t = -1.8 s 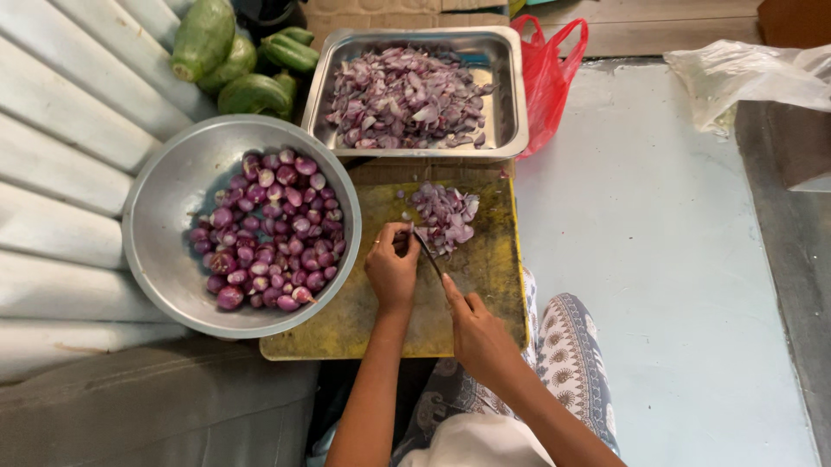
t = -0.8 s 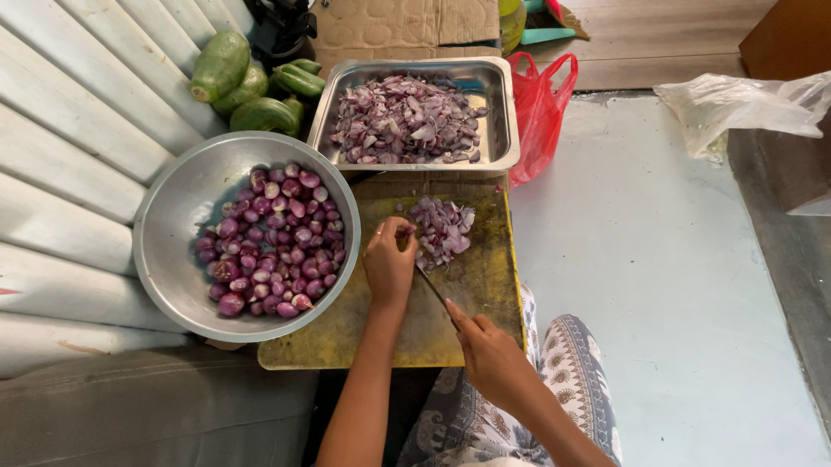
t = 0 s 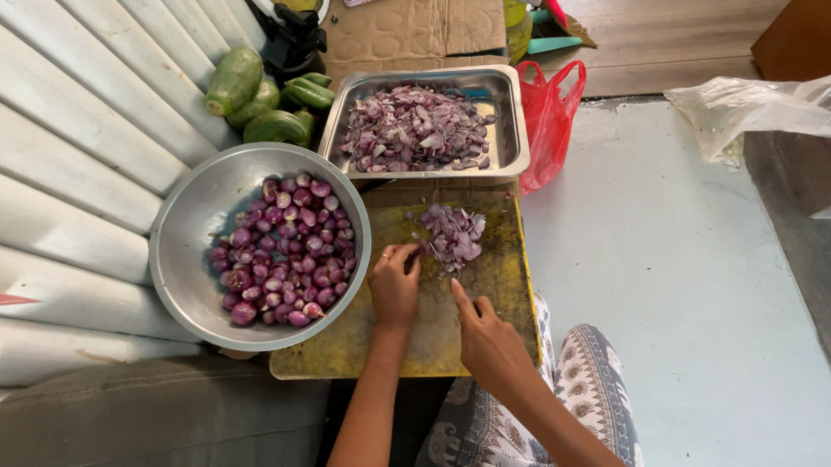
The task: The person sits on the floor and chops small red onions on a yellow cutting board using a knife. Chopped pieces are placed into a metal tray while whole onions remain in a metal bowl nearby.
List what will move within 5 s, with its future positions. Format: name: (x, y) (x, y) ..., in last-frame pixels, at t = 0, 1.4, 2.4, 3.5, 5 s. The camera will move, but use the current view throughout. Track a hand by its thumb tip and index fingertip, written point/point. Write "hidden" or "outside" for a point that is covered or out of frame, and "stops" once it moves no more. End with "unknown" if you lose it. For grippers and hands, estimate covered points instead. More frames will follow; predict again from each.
dark-handled kitchen knife: (448, 272) (435, 270) (434, 272) (429, 260) (434, 270)
right hand: (467, 323)/(458, 280) (464, 337)/(446, 280) (463, 337)/(445, 282) (458, 320)/(440, 266) (465, 335)/(444, 279)

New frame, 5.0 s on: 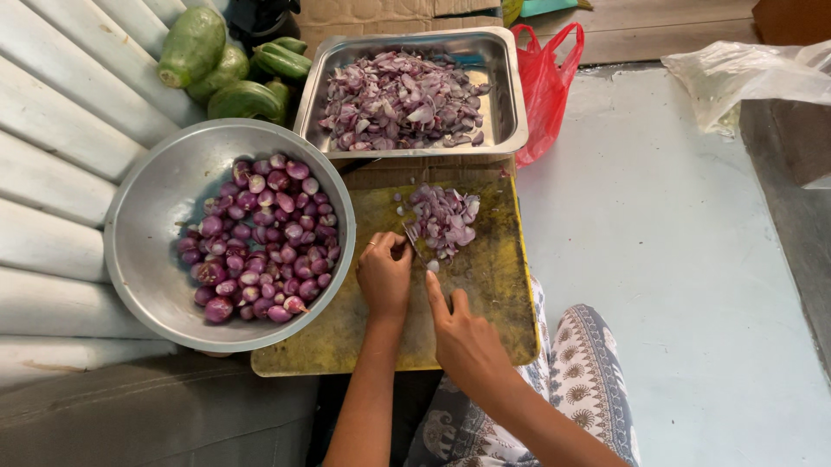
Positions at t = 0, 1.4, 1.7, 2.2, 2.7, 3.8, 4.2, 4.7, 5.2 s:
dark-handled kitchen knife: (423, 263) (429, 265) (423, 259) (432, 268) (422, 258) (390, 253) (363, 242) (419, 259) (424, 255)
small red onion: hidden hidden hidden hidden hidden hidden (319, 262) (406, 250) (404, 236)
left hand: (406, 245)/(401, 246) (406, 241)/(399, 246) (407, 243)/(400, 246) (407, 243)/(399, 248) (407, 244)/(401, 247) (328, 268)/(321, 250) (328, 266)/(317, 252) (411, 259)/(403, 243) (398, 246)/(397, 233)
right hand: (456, 331)/(435, 272) (454, 323)/(443, 277) (443, 307)/(434, 265) (454, 315)/(446, 274) (449, 316)/(434, 262) (415, 300)/(403, 251) (386, 285)/(373, 238) (436, 298)/(425, 259) (445, 305)/(434, 263)

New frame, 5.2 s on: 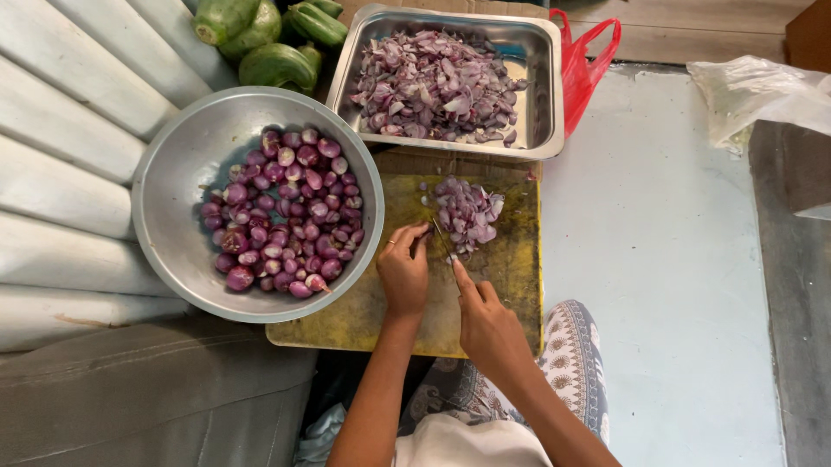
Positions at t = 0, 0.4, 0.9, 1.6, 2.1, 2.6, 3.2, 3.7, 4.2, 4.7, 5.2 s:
dark-handled kitchen knife: (449, 252) (445, 257) (451, 258) (452, 257) (438, 232) (447, 248) (447, 249) (447, 246) (449, 248) (445, 240) (455, 252)
right hand: (463, 303)/(458, 261) (468, 321)/(455, 271) (473, 319)/(464, 273) (476, 320)/(467, 272) (464, 291)/(448, 242) (471, 307)/(460, 260) (472, 313)/(458, 261) (470, 310)/(460, 257) (476, 311)/(463, 262) (468, 300)/(457, 250) (475, 306)/(468, 263)

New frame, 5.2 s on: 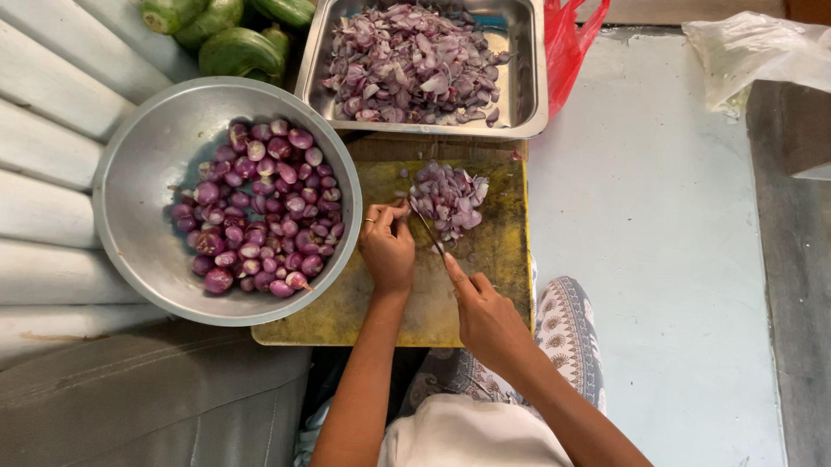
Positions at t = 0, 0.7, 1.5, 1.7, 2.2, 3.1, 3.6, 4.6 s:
dark-handled kitchen knife: (436, 243) (430, 235) (426, 239) (432, 244) (441, 247) (414, 229) (429, 237) (421, 243)
right hand: (459, 297)/(450, 253) (452, 289)/(442, 245) (455, 305)/(436, 249) (452, 288)/(443, 247) (463, 289)/(451, 249) (445, 293)/(425, 235) (453, 288)/(441, 245) (455, 309)/(434, 256)

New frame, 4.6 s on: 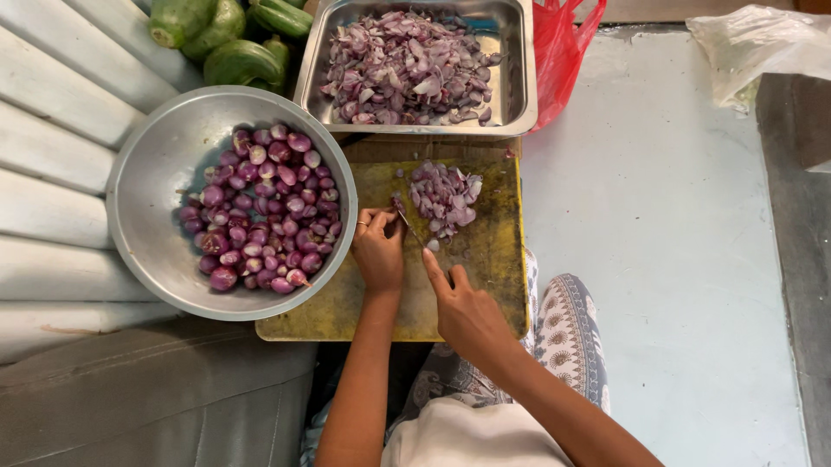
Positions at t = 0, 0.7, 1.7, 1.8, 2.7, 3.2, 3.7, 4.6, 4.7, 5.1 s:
dark-handled kitchen knife: (418, 240) (419, 238) (420, 241) (422, 242) (422, 233) (419, 238) (428, 244) (433, 251) (429, 240) (419, 235)
right hand: (453, 304)/(430, 252) (453, 301)/(432, 250) (454, 303)/(431, 250) (456, 306)/(434, 254) (446, 282)/(434, 242) (453, 296)/(431, 245) (455, 293)/(442, 253) (459, 299)/(446, 258) (454, 290)/(444, 251) (450, 284)/(434, 240)

